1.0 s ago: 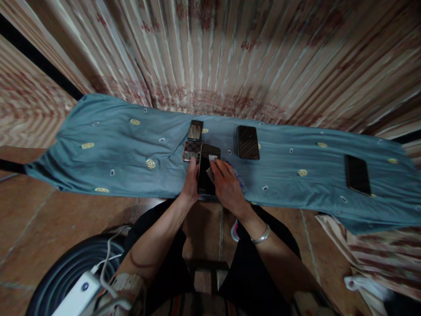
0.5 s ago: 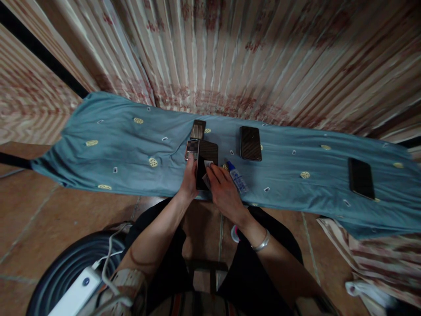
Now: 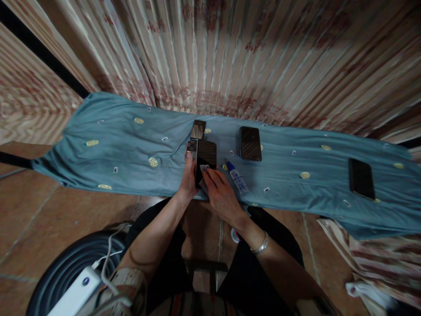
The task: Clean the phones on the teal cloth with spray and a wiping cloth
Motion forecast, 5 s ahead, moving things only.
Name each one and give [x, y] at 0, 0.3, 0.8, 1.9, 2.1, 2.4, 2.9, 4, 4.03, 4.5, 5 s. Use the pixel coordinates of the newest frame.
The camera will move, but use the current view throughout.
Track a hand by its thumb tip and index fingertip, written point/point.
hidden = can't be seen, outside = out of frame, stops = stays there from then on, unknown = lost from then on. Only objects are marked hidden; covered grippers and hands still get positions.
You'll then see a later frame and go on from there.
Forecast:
black smartphone: [206, 163] [210, 165] [214, 172] [214, 172] [213, 169] [211, 167] [206, 163] [200, 160] [200, 160] [207, 162] [211, 165]
small white wiping cloth: [204, 175] [209, 170] [216, 163] [223, 162] [221, 165] [218, 169] [211, 178] [209, 175] [209, 175] [199, 178] [201, 175]
left hand: [190, 153]/[210, 150] [195, 154]/[215, 155] [202, 158]/[220, 157] [203, 155]/[222, 157] [200, 152]/[220, 156] [196, 153]/[216, 153] [190, 151]/[210, 149] [181, 149]/[205, 145] [181, 149]/[205, 145] [187, 154]/[208, 149] [192, 156]/[213, 161]
right hand: [209, 186]/[201, 172] [213, 180]/[205, 167] [220, 173]/[213, 160] [227, 166]/[224, 152] [223, 169]/[221, 155] [220, 172]/[216, 158] [215, 179]/[210, 167] [212, 184]/[206, 174] [212, 185]/[206, 175] [204, 190]/[195, 180] [205, 187]/[198, 175]

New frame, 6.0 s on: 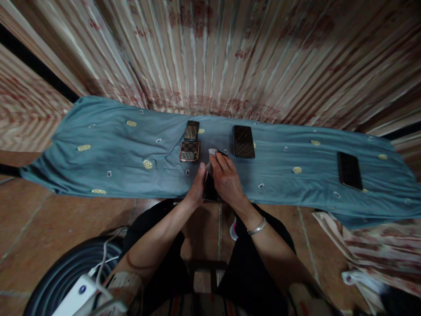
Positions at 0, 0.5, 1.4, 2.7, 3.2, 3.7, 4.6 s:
small white wiping cloth: [212, 155] [213, 154] [218, 154] [216, 159] [215, 159] [214, 158] [202, 163]
left hand: [204, 160]/[215, 156] [203, 160]/[219, 159] [200, 157]/[218, 157] [194, 154]/[215, 155] [195, 156]/[215, 155] [202, 157]/[219, 156] [198, 157]/[214, 156]
right hand: [215, 168]/[208, 157] [218, 167]/[210, 154] [220, 164]/[216, 151] [219, 167]/[214, 154] [218, 168]/[213, 155] [219, 168]/[210, 153] [212, 175]/[199, 163]

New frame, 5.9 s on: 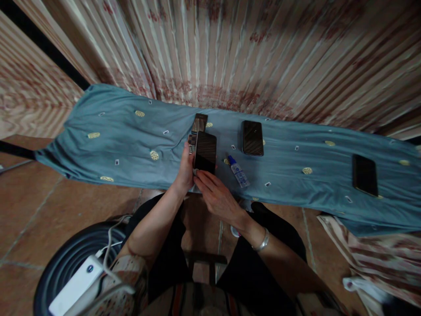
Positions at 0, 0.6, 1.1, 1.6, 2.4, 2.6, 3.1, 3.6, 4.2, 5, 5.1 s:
black smartphone: [205, 155] [200, 151] [205, 155] [211, 159] [216, 169] [217, 170] [216, 168] [215, 168] [213, 165] [209, 161] [209, 161]
small white wiping cloth: [195, 174] [194, 175] [201, 172] [208, 163] [217, 161] [219, 156] [223, 156] [225, 154] [221, 160] [216, 162] [216, 162]
left hand: [188, 144]/[210, 143] [180, 140]/[205, 139] [187, 143]/[210, 142] [197, 148]/[218, 150] [207, 150]/[224, 152] [207, 154]/[225, 153] [207, 150]/[226, 153] [205, 151]/[226, 152] [198, 148]/[221, 151] [193, 146]/[214, 146] [192, 145]/[214, 146]
right hand: [204, 192]/[190, 178] [205, 192]/[192, 178] [208, 184]/[197, 171] [215, 176]/[204, 162] [222, 167]/[215, 152] [223, 164]/[217, 151] [227, 163]/[221, 148] [228, 163]/[224, 148] [226, 165]/[219, 151] [220, 174]/[211, 158] [219, 174]/[209, 160]

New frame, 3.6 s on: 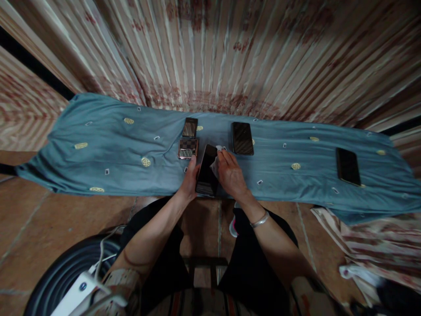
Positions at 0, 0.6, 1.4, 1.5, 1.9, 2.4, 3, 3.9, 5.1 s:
black smartphone: [208, 170] [205, 168] [201, 164] [201, 164] [198, 162] [196, 160] [192, 157] [212, 169] [205, 164]
small white wiping cloth: [217, 156] [213, 162] [209, 164] [208, 164] [205, 164] [203, 169] [198, 179] [233, 154] [217, 165]
left hand: [196, 154]/[217, 154] [190, 152]/[212, 153] [184, 150]/[205, 149] [183, 150]/[205, 149] [178, 148]/[201, 146] [176, 148]/[200, 144] [170, 146]/[195, 142] [197, 152]/[217, 156] [189, 151]/[210, 151]
right hand: [220, 164]/[215, 150] [218, 167]/[211, 153] [214, 176]/[203, 161] [212, 176]/[201, 163] [207, 181]/[199, 165] [209, 179]/[198, 169] [204, 188]/[192, 180] [236, 150]/[233, 147] [215, 161]/[215, 155]

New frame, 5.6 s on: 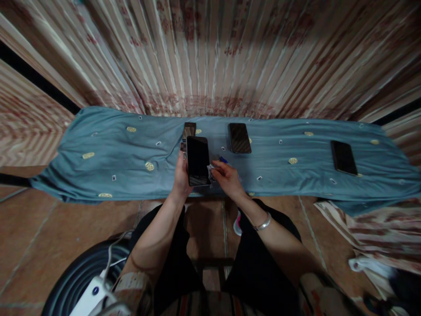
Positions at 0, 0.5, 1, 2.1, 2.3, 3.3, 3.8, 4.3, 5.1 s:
black smartphone: [198, 161] [192, 159] [194, 160] [213, 174] [213, 175] [213, 179] [213, 171] [208, 166] [203, 163]
small white wiping cloth: [210, 171] [204, 182] [215, 171] [225, 153] [222, 155] [213, 159] [204, 172] hidden hidden
left hand: [181, 149]/[200, 146] [174, 148]/[192, 146] [176, 148]/[194, 144] [203, 157]/[220, 161] [204, 159]/[220, 161] [209, 159]/[223, 167] [199, 157]/[211, 164] [193, 154]/[209, 163] [185, 153]/[206, 154]
right hand: [208, 170]/[208, 163] [202, 181]/[200, 173] [213, 170]/[213, 164] [228, 156]/[224, 148] [226, 157]/[219, 149] [218, 162]/[207, 158] [210, 175]/[198, 174] [207, 181]/[193, 180] [202, 187]/[190, 189]

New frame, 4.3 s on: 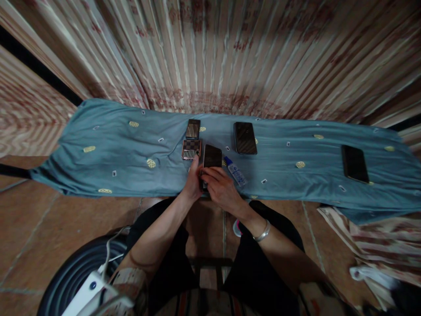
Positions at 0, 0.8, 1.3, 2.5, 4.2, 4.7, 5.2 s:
black smartphone: [212, 166] [206, 162] [202, 160] [197, 158] [247, 136] stops
small white wiping cloth: hidden hidden [201, 182] [216, 172] [257, 165] [258, 159] [256, 158]
left hand: [197, 153]/[212, 163] [188, 151]/[210, 153] [182, 150]/[207, 147] [172, 146]/[195, 140] [229, 125]/[237, 135] [241, 145]/[238, 142] [242, 146]/[241, 142]
right hand: [210, 181]/[195, 179] [204, 187]/[192, 189] [208, 186]/[197, 189] [222, 176]/[212, 175] [254, 144]/[252, 148] [253, 142]/[253, 144] unknown

